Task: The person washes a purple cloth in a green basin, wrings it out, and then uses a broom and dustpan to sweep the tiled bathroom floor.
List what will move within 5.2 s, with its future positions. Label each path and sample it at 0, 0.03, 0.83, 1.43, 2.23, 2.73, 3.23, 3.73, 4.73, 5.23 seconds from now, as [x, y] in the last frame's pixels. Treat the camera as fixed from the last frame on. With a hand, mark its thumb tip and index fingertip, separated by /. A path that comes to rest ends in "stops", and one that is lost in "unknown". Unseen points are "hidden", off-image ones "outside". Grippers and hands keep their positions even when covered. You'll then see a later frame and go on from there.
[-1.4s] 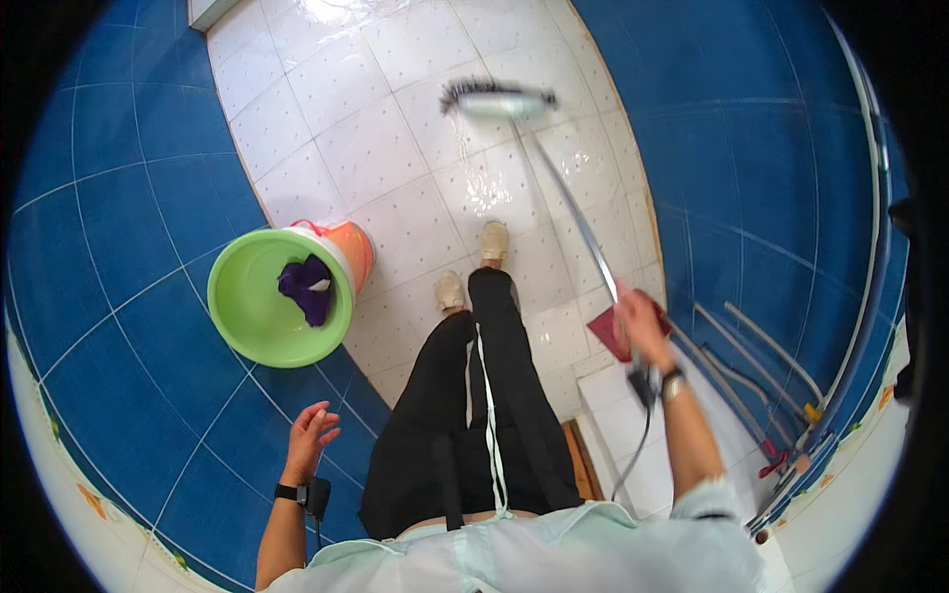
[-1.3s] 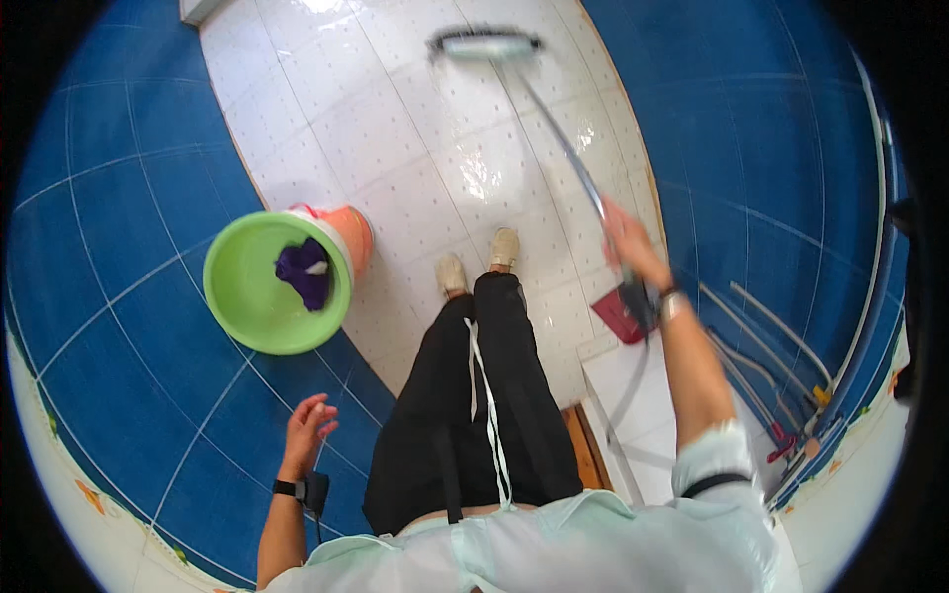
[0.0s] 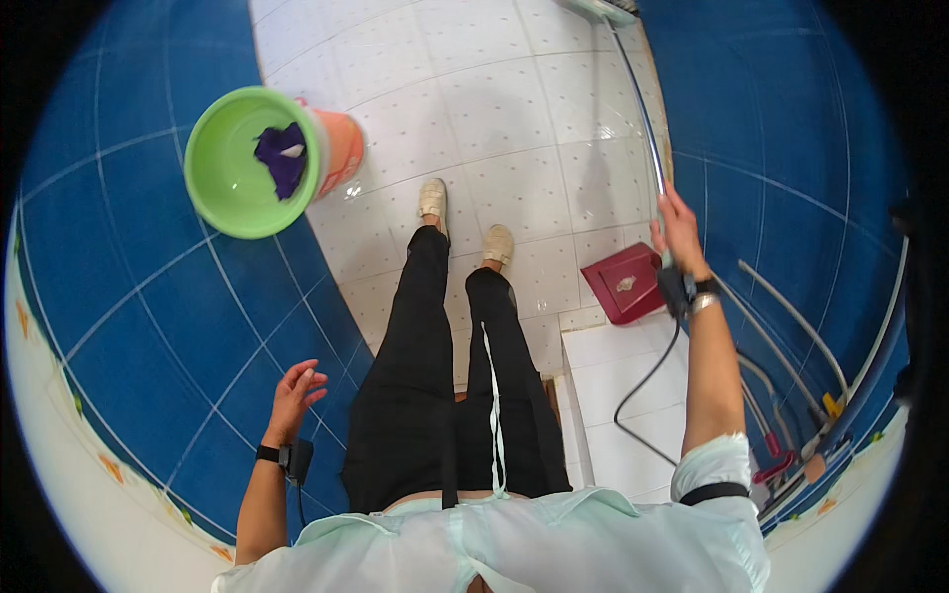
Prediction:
broom with metal handle and black bristles: [638, 89] [631, 90] [435, 67] [464, 3] outside outside outside outside hidden outside
left hand: [309, 371]/[316, 363] [309, 377]/[316, 369] [319, 420]/[326, 417] [242, 330]/[253, 330] [198, 249]/[221, 265] [196, 203]/[224, 229] [211, 201]/[229, 207] outside/[344, 11] outside outside
right hand: [661, 200]/[659, 184] [659, 217]/[658, 198] [520, 166]/[522, 150] [538, 81]/[548, 80] outside outside outside outside unknown

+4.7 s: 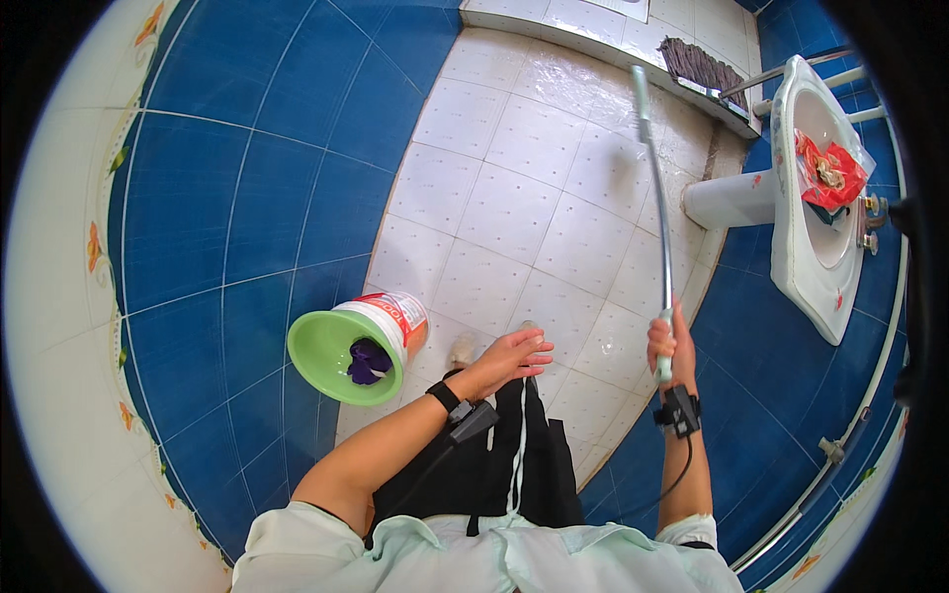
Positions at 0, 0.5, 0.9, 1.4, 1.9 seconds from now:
broom with metal handle and black bristles: [660, 200] [426, 196] [608, 135] [558, 42] [593, 52]
left hand: [541, 335]/[544, 334] [456, 215]/[472, 228] [642, 181]/[646, 195] [460, 179]/[467, 186] [412, 198]/[417, 206]
right hand: [677, 305]/[666, 293] [492, 228]/[493, 234] [666, 199]/[661, 195] [618, 103]/[623, 112] [662, 96]/[664, 100]

